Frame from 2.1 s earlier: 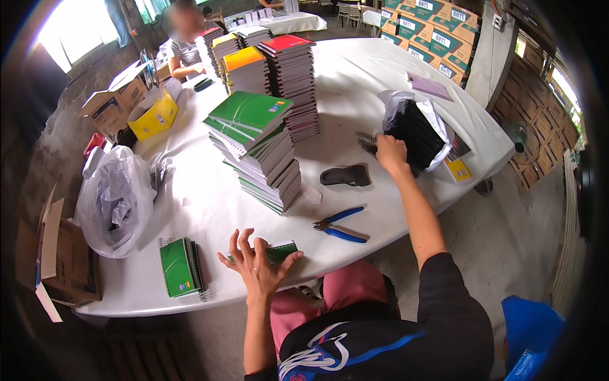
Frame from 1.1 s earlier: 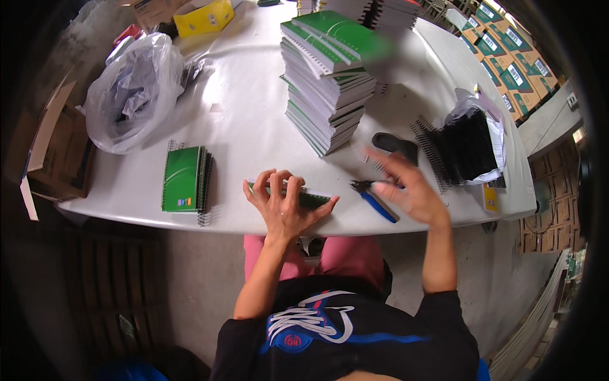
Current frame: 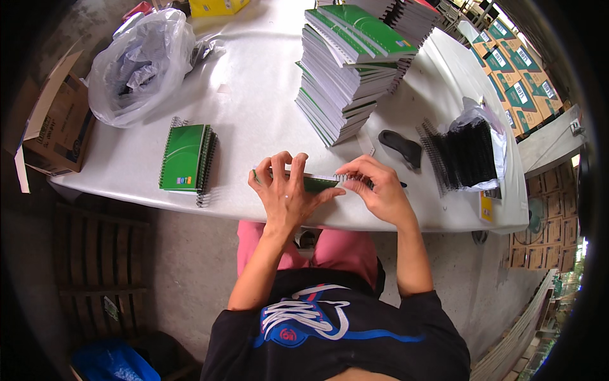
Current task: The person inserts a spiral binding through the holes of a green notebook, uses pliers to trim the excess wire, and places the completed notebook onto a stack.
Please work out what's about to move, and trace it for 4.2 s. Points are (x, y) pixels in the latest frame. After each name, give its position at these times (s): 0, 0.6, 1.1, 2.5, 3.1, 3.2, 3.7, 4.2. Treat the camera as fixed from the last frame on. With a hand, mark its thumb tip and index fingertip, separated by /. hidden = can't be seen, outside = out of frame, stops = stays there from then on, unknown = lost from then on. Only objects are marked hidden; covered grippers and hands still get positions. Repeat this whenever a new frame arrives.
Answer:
green notebook: (299, 182) (304, 176) (306, 182) (312, 179) stops
black rubber pad: (401, 149) (401, 149) (401, 141) (347, 161) (337, 168) (331, 152) (321, 151) (339, 144)
black spiral coil: (356, 180) (347, 180) (366, 199) (348, 190) (349, 190) (344, 185) (340, 184) (320, 169)
left hand: (341, 187)/(304, 160) (339, 186)/(309, 160) (335, 191)/(305, 172) (331, 193)/(298, 171) (327, 188)/(290, 153) (328, 187)/(287, 148) (328, 188)/(283, 143) (322, 181)/(291, 163)
right hand: (347, 177)/(342, 169) (343, 180)/(340, 176) (416, 155)/(413, 138) (342, 164)/(335, 153) (330, 169)/(324, 161) (335, 155)/(329, 149) (327, 155)/(318, 145) (347, 177)/(352, 140)

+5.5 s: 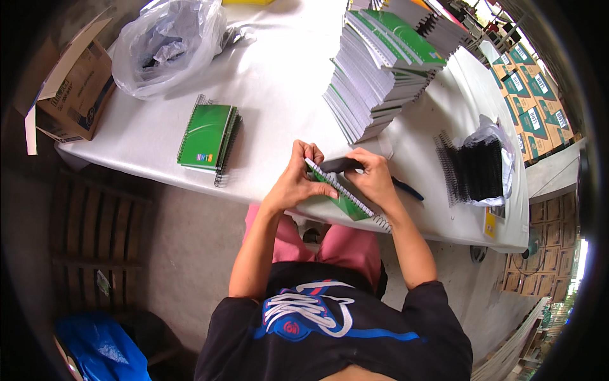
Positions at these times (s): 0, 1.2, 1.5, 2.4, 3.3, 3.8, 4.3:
green notebook: (340, 194) (344, 176) (345, 172) (339, 160) (229, 171) (213, 129) (206, 139)
blue-handled pliers: (404, 190) (404, 190) (398, 187) (356, 211) (392, 193) stops
black rubber pad: (343, 165) (404, 158) stops
black spiral coil: (348, 195) (352, 166) (354, 161) (352, 151) (228, 143) (192, 125) (187, 126)
left hand: (339, 197)/(307, 159) (326, 164)/(315, 157) (331, 168)/(320, 164) (325, 177)/(326, 158) (181, 167)/(163, 153) (189, 152)/(183, 140) (172, 162)/(162, 152)
right hand: (344, 176)/(339, 165) (399, 187)/(417, 163) (394, 200)/(404, 179) (358, 212)/(333, 202) (247, 163)/(253, 94) (218, 119)/(235, 96) (261, 84)/(278, 43)

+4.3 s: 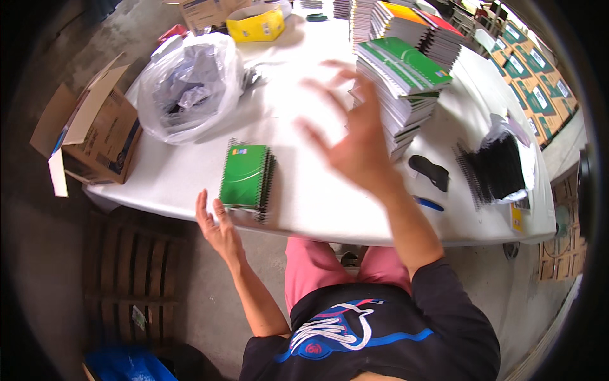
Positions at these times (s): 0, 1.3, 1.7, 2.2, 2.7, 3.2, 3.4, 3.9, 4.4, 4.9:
green notebook: (412, 62) (346, 195) (347, 199) (347, 198) (349, 195) (357, 198) (361, 199) (361, 199) (365, 198) (373, 200)
black rubber pad: (429, 172) (429, 172) (429, 172) (429, 172) (429, 172) (428, 168) (429, 166) (397, 192) (391, 188) (382, 177)
black spiral coil: hidden hidden (472, 155) (404, 198) (402, 201) (406, 217) (414, 218) (409, 219) (404, 212) (386, 200)
left hand: (215, 201)/(203, 192) (361, 206)/(350, 189) (373, 202)/(352, 189) (377, 201)/(353, 190) (383, 203)/(353, 184) (384, 209)/(356, 190) (387, 209)/(356, 190) (385, 213)/(355, 194) (381, 208)/(356, 184) (378, 204)/(345, 173)
right hand: (301, 126)/(311, 86) (462, 163)/(464, 158) (481, 149)/(479, 135) (390, 200)/(385, 188) (390, 198)/(387, 192) (432, 178)/(428, 154) (437, 177)/(433, 157) (402, 199)/(391, 192) (398, 193)/(388, 183) (391, 187)/(378, 179)

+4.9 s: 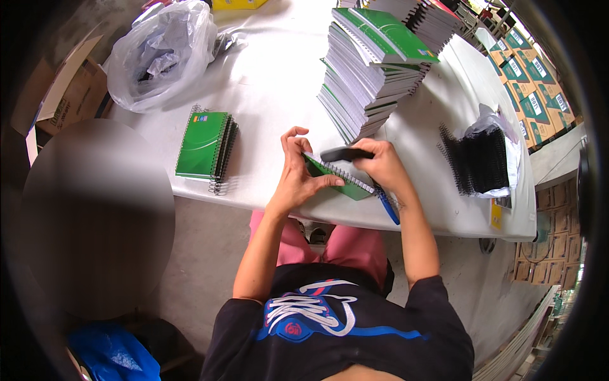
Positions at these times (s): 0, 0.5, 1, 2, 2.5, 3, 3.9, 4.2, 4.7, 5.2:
green notebook: (337, 178) (335, 181) (335, 182) (297, 153) (282, 153) (254, 156) (202, 141) stops
green notebook: (400, 35) (400, 35) (400, 35) (400, 35) (400, 35) (400, 35) (400, 35) (418, 21) (308, 179) (304, 182)
blue-handled pliers: (388, 204) (388, 204) (388, 204) (330, 192) (353, 182) (387, 185) stops
black rubber pad: (346, 154) (333, 151) (408, 143) (422, 155) stops
black spiral coil: (350, 179) (344, 180) (343, 174) (312, 146) (284, 137) (243, 129) (184, 134) stops
left hand: (342, 183)/(307, 147) (343, 190)/(302, 146) (329, 169)/(304, 149) (302, 170)/(245, 148) (262, 154)/(213, 146) (203, 173)/(182, 163) (173, 170)/(154, 166) (231, 144)/(197, 123) (307, 178)/(310, 174) (342, 186)/(317, 176)
right hand: (357, 166)/(343, 156) (344, 165)/(332, 152) (412, 159)/(415, 139) (322, 209)/(321, 179) (349, 197)/(351, 170) (282, 144)/(284, 121) (414, 25)/(436, 15) (426, 34)/(442, 34) (445, 145)/(457, 135) (469, 139)/(467, 125)

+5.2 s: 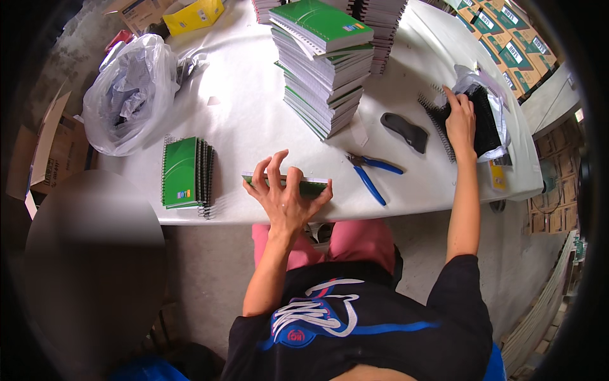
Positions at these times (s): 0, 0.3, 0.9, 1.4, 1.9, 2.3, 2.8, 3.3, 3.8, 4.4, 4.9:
green notebook: (288, 186) (288, 186) (290, 183) (293, 186) (280, 190) (282, 187) (273, 179) (275, 180) (295, 183) (283, 168) (264, 179)
blue-handled pliers: (370, 171) (370, 171) (370, 171) (370, 171) (370, 171) (370, 171) (370, 171) (370, 171) (370, 171) (370, 171) (307, 189)
black rubber pad: (404, 131) (404, 131) (404, 131) (395, 128) (324, 175) (320, 187) (307, 180) (296, 170) (294, 157) (409, 138) (409, 138)
black spiral coil: (442, 100) (357, 172) (346, 185) (356, 195) (334, 203) (341, 204) (317, 199) (307, 193) (310, 186) (287, 156) (277, 159)
left hand: (326, 183)/(298, 178) (322, 183)/(300, 179) (327, 186)/(301, 176) (318, 190)/(288, 168) (313, 194)/(275, 183) (314, 192)/(274, 179) (302, 191)/(265, 168) (295, 195)/(251, 153) (318, 192)/(266, 161) (277, 171)/(244, 156) (276, 179)/(227, 168)
right hand: (451, 103)/(447, 88) (361, 170)/(350, 160) (341, 190)/(333, 178) (389, 143)/(384, 120) (330, 185)/(318, 173) (328, 181)/(321, 170) (314, 179)/(310, 170) (307, 173)/(293, 163) (315, 160)/(298, 152) (374, 173)/(377, 146) (300, 211)/(294, 176)

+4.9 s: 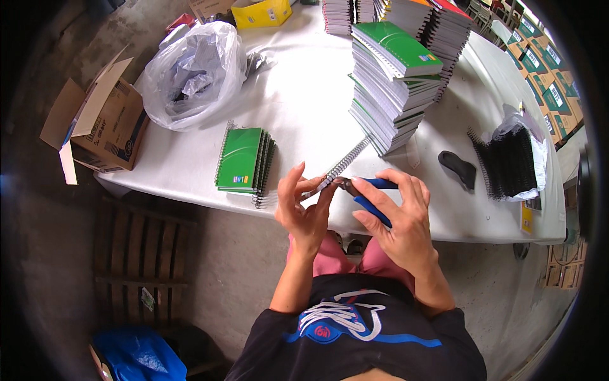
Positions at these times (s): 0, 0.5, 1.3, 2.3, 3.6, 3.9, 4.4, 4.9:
green notebook: (328, 179) (324, 168) (311, 170) (238, 135) (240, 154) stops
green notebook: (398, 45) (398, 45) (398, 45) (398, 45) (401, 45) (429, 30) (331, 177) (332, 187)
blue-handled pliers: (368, 195) (361, 201) (418, 194) stops
black spiral coil: (344, 163) (338, 153) (305, 147) (218, 137) (225, 146) stops
left hand: (337, 182)/(297, 162) (329, 179)/(304, 169) (264, 183)/(232, 169) (213, 188)/(208, 177) (211, 166)/(193, 158) (266, 170)/(230, 147) (328, 184)/(337, 174) (370, 189)/(343, 178)
right hand: (357, 215)/(358, 182) (354, 219)/(351, 189) (359, 189)/(367, 156) (221, 172)/(208, 173) (420, 50)/(427, 56) (446, 37)/(459, 35) (479, 156)/(487, 145) (500, 148)/(499, 140)

